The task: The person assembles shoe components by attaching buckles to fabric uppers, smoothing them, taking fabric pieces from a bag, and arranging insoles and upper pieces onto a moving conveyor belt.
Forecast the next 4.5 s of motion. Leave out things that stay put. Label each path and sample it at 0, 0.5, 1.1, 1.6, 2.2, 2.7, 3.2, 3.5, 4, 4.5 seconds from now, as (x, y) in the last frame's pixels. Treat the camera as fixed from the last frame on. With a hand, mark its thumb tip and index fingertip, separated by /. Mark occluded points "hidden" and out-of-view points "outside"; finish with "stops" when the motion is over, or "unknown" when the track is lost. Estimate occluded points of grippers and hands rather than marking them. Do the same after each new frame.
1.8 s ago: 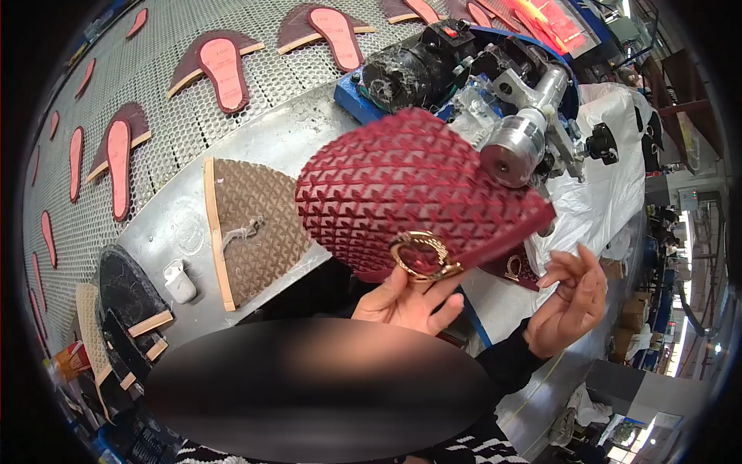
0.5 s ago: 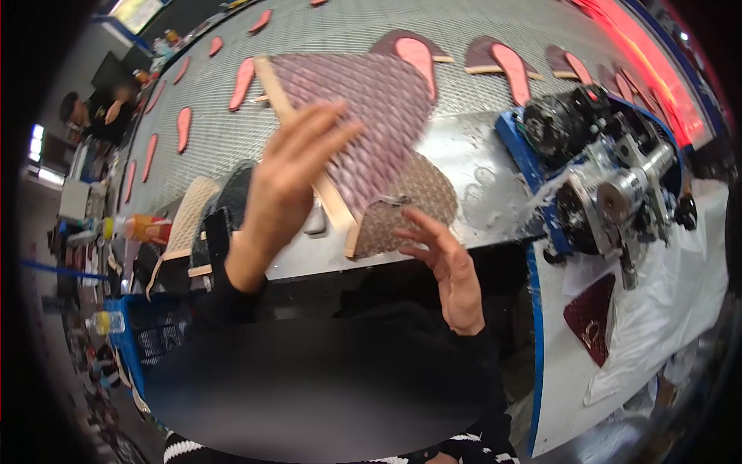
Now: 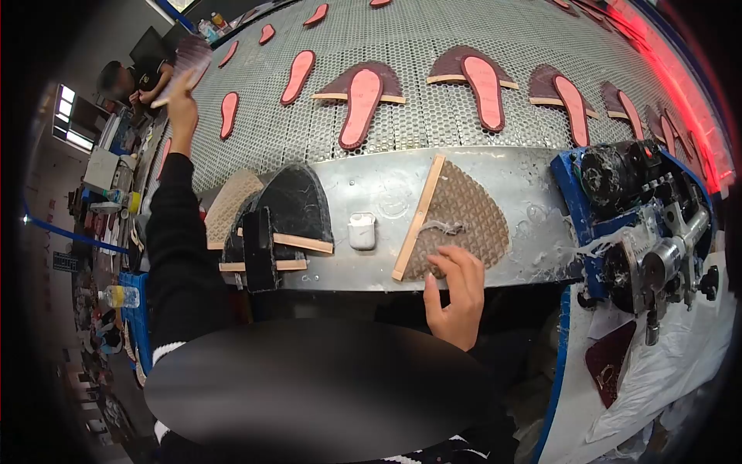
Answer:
burgundy upper with gold buckle: (188, 64) (270, 106) (322, 78) stops
pink insole: (298, 77) (298, 77) (315, 59) (270, 96) (281, 102) (334, 110) stops
burgundy upper with gold buckle: (609, 360) (609, 360) (609, 360) (609, 360) (609, 360) (609, 360) (615, 357) (619, 370) (589, 370) (590, 372)
left hand: (187, 88)/(193, 69) (280, 99)/(270, 81) (308, 77)/(288, 65) (267, 117)/(242, 103) (275, 109)/(253, 91) (398, 126)/(416, 89) (530, 370)/(573, 364) (547, 400)/(588, 389) (585, 361)/(593, 354) (620, 306)/(619, 343)
right hand: (433, 278)/(438, 258) (421, 250)/(444, 224) (419, 249)/(443, 222) (417, 250)/(440, 225) (413, 264)/(435, 233) (598, 364)/(619, 353) (602, 381)/(617, 368) (598, 393)/(609, 385) (573, 399)/(609, 386) (574, 432)/(591, 422)

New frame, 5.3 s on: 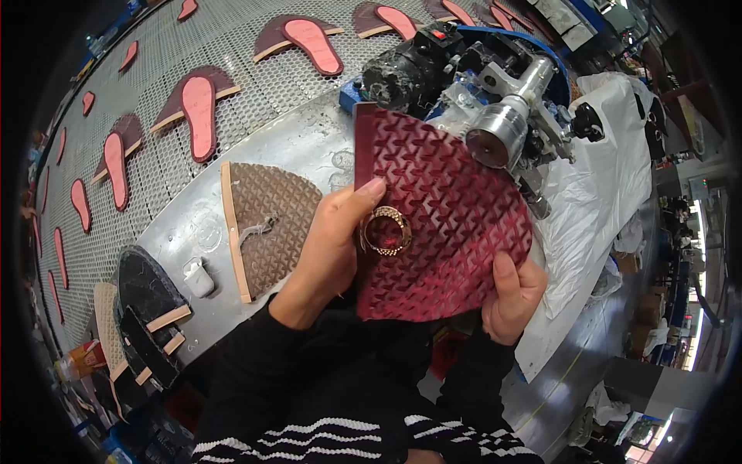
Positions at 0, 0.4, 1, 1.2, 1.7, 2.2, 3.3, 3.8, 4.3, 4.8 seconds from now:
burgundy upper with gold buckle: (441, 220) (423, 247) (420, 254) (404, 238) (354, 214) (163, 168) (77, 229) (84, 215) stops
pink insole: (80, 204) (80, 204) (80, 204) (80, 204) (80, 204) (80, 204) (80, 204) (97, 185) (87, 247) (95, 240)
left hand: (374, 182)/(404, 194) (372, 288)/(395, 253) (345, 261)/(386, 252) (360, 276)/(400, 262) (339, 270)/(372, 244) (137, 233)/(147, 207) (87, 227)/(85, 231) (102, 208)/(80, 209) (93, 245)/(84, 253) (118, 195)/(117, 216)
right hand: (500, 257)/(489, 255) (505, 246)/(501, 247) (498, 267)/(500, 269) (509, 241)/(503, 237) (501, 272)/(476, 269) (299, 317)/(298, 316) (308, 291)/(303, 299) (308, 276)/(302, 284) (301, 305)/(298, 305) (460, 277)/(458, 272)

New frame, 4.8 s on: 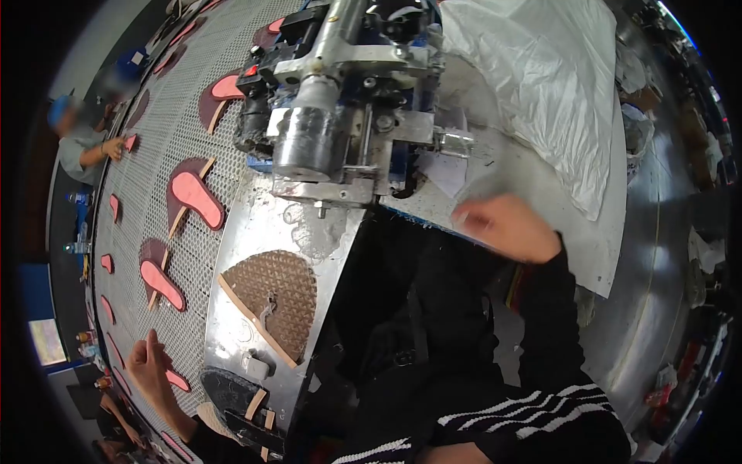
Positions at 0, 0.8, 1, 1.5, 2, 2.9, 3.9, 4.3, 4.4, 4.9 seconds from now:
white woven bag: (545, 81) (547, 54) (546, 58) (548, 71) (561, 73) (547, 62) (516, 55) (529, 77) (521, 66) (457, 65)
left hand: (151, 334)/(161, 348) (382, 360)/(392, 350) (418, 359)/(428, 352) (410, 318)/(421, 315) (410, 315)/(421, 309) (406, 306)/(417, 301) (397, 298)/(410, 290) (398, 302)/(413, 292) (398, 304)/(413, 294) (407, 308)/(417, 294)
right hand: (466, 227)/(464, 222) (558, 71)/(575, 41) (558, 60)/(576, 25) (594, 16)/(601, 8) outside (542, 38)/(540, 27) (536, 67)/(534, 60) (547, 66)/(544, 52) (534, 106)/(527, 88) (515, 169)/(528, 165)

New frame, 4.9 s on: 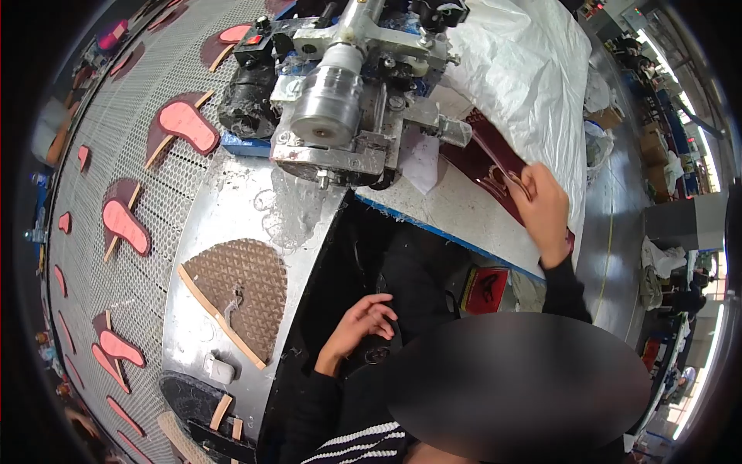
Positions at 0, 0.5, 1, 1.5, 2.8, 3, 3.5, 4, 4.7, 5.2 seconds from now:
burgundy upper with gold buckle: (510, 168) (411, 264) (451, 235) (372, 197) (354, 201) (336, 195) (264, 241) hidden (113, 390) (114, 354)
pink insole: (109, 368) (109, 368) (109, 368) (109, 368) (109, 368) (109, 368) (109, 368) (109, 368) (109, 368) (101, 350)
left hand: (380, 310)/(391, 296) (362, 292)/(386, 269) (348, 235)/(388, 272) (244, 247)/(287, 238) (314, 318)/(345, 280) (301, 314)/(334, 283) (245, 325)/(260, 283) (131, 462)/(114, 445) (128, 384)/(116, 381) (105, 339)/(99, 350)
right hand: (516, 189)/(532, 189) (432, 300)/(459, 238) (487, 284)/(512, 221) (413, 238)/(401, 222) (504, 278)/(441, 213) (538, 239)/(474, 202) (359, 353)/(354, 347) (311, 370)/(309, 366) (306, 340)/(296, 344) (301, 331)/(299, 334)

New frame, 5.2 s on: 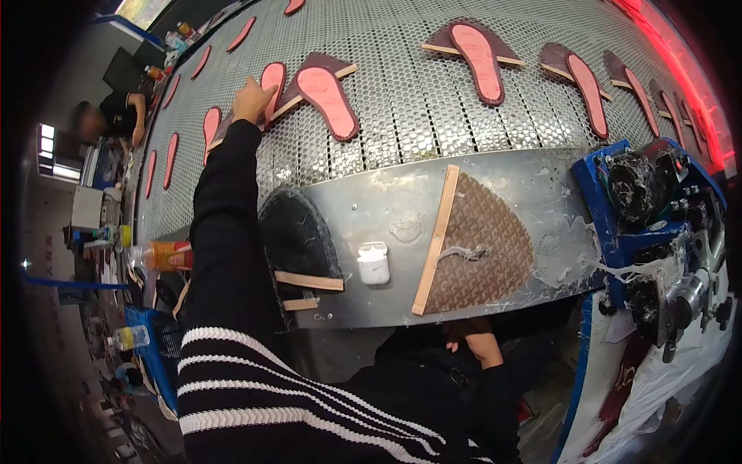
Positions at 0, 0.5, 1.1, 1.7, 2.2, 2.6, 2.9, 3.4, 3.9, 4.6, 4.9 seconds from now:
pink insole: (272, 88) (274, 66) (208, 73) (274, 139) stops
burgundy upper with gold buckle: (626, 374) (626, 374) (626, 374) (626, 374) (631, 372) (638, 394) (620, 397) (608, 376) (610, 383) (605, 316) (594, 308)
left hand: (274, 88)/(252, 85) (283, 68)/(250, 64) (220, 67)/(181, 69) (330, 70)/(333, 62) (577, 375)/(580, 341) (601, 428)/(630, 390) (623, 392)/(610, 400) (643, 338)/(626, 367) (650, 341)/(629, 373) (578, 334)/(588, 326) (580, 383)/(604, 366)
right hand: (456, 325)/(449, 323) (459, 314)/(454, 307) (456, 319)/(449, 321) (548, 407)/(545, 391) (622, 398)/(628, 397) (609, 420)/(613, 425) (576, 419)/(605, 414) (605, 427)/(629, 420) (611, 433)/(611, 431) (631, 376)/(641, 356) (639, 409)/(649, 383)

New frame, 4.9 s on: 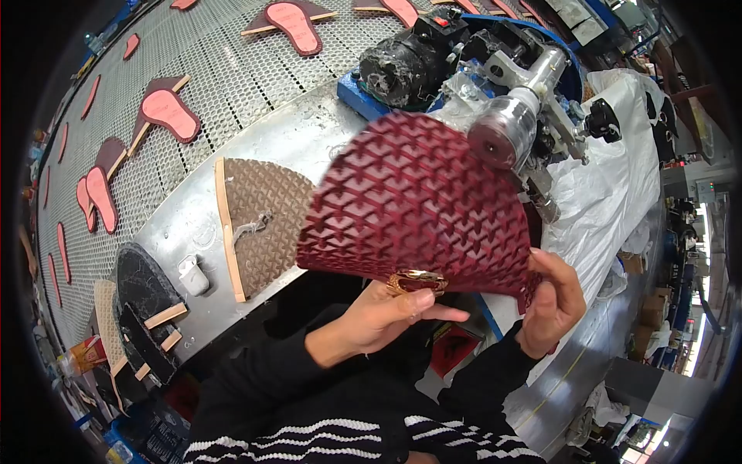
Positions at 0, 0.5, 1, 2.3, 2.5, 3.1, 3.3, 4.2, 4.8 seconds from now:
burgundy upper with gold buckle: (420, 209) (375, 190) (305, 157) (49, 252) (43, 257) stops
pink insole: (86, 203) (86, 203) (86, 203) (86, 203) (84, 201) (85, 171) (80, 176) (87, 228) (154, 231)
left hand: (425, 291)/(450, 259) (378, 233)/(439, 225) (293, 209)/(328, 227) (89, 233)/(85, 236) (105, 213)/(95, 222) (94, 187)/(95, 198) (84, 197)/(77, 201) (90, 237)/(82, 234) (256, 245)/(257, 199)
right hand: (544, 285)/(541, 251) (457, 304)/(455, 292) (357, 314)/(357, 307) (355, 287)/(344, 279) (347, 284)/(341, 278) (348, 282)/(343, 277) (350, 283)/(344, 277) (351, 286)/(346, 279) (526, 281)/(542, 263)

